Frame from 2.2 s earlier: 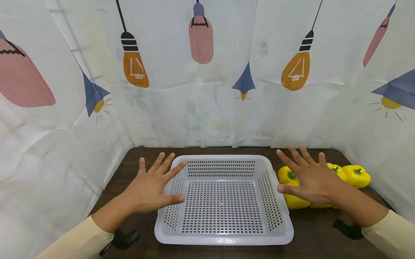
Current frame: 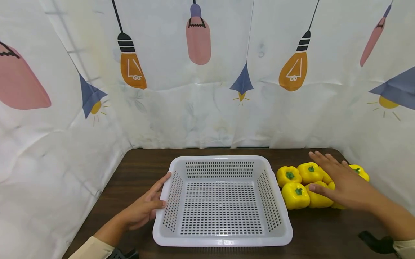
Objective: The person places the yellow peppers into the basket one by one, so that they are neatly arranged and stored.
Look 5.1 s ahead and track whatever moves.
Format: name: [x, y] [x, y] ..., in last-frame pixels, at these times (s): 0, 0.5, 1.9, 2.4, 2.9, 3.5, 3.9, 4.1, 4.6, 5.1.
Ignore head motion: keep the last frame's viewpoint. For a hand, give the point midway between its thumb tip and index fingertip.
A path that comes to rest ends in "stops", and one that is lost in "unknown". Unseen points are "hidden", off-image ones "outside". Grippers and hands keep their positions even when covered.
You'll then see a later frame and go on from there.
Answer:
yellow bell pepper: [337, 201] [337, 201] [337, 201] [343, 195] [346, 195] [351, 184] [348, 177] [344, 175] [334, 168] [325, 165]
right hand: [308, 171] [321, 173] [340, 191] [343, 194] [347, 193] [354, 183] [350, 176] [346, 173] [336, 166] [326, 164]

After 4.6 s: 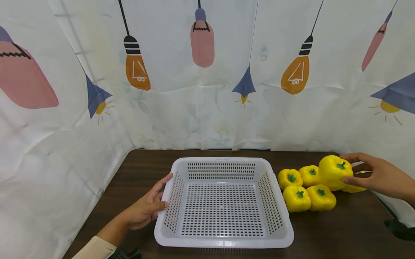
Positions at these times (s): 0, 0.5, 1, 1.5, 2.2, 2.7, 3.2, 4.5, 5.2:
yellow bell pepper: [335, 171] [325, 167] [316, 165] [307, 163] [294, 161] [284, 160] [273, 159] [252, 157] [240, 158]
right hand: [337, 170] [327, 167] [318, 164] [308, 162] [295, 160] [283, 159] [273, 158] [249, 156] [237, 156]

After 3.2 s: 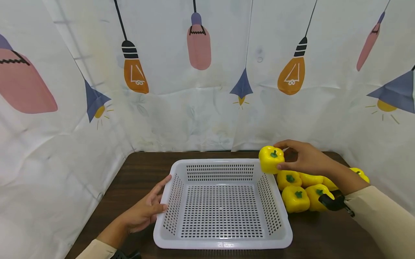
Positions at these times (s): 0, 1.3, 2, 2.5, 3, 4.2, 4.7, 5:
yellow bell pepper: [271, 160] [250, 158] [239, 159] [230, 159] [224, 162] [209, 169] [205, 173] [202, 175]
right hand: [271, 158] [248, 157] [236, 157] [227, 158] [220, 161] [205, 167] [200, 171] [198, 173]

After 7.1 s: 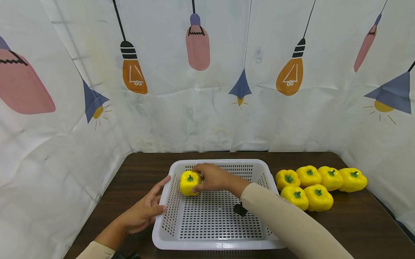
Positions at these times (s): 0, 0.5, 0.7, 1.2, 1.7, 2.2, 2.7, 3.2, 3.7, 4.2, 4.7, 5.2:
right hand: [185, 184] [193, 175] [199, 171] [215, 170] [230, 169] [244, 172] [259, 173] [276, 177] [290, 181] [305, 185] [314, 185] [318, 193]

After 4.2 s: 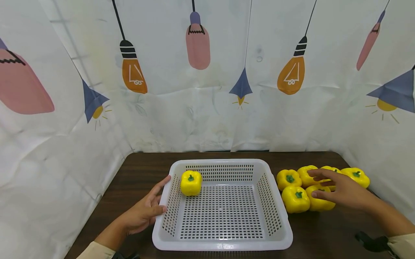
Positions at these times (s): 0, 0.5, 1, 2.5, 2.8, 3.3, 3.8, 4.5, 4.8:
yellow bell pepper: [320, 199] [320, 199] [320, 197] [325, 186] [322, 180] [312, 174] [301, 171] [285, 171] [278, 170]
right hand: [307, 185] [316, 185] [320, 192] [326, 183] [323, 177] [312, 171] [300, 168] [283, 168] [277, 168]

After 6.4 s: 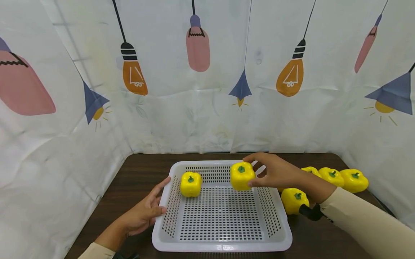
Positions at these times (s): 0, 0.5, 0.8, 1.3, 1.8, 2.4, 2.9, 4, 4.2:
yellow bell pepper: [243, 176] [234, 176] [228, 177] [219, 180] [212, 184] [203, 190] [197, 194] [192, 200] [191, 201]
right hand: [240, 174] [231, 174] [226, 174] [216, 177] [207, 182] [198, 190] [193, 193] [186, 199] [186, 201]

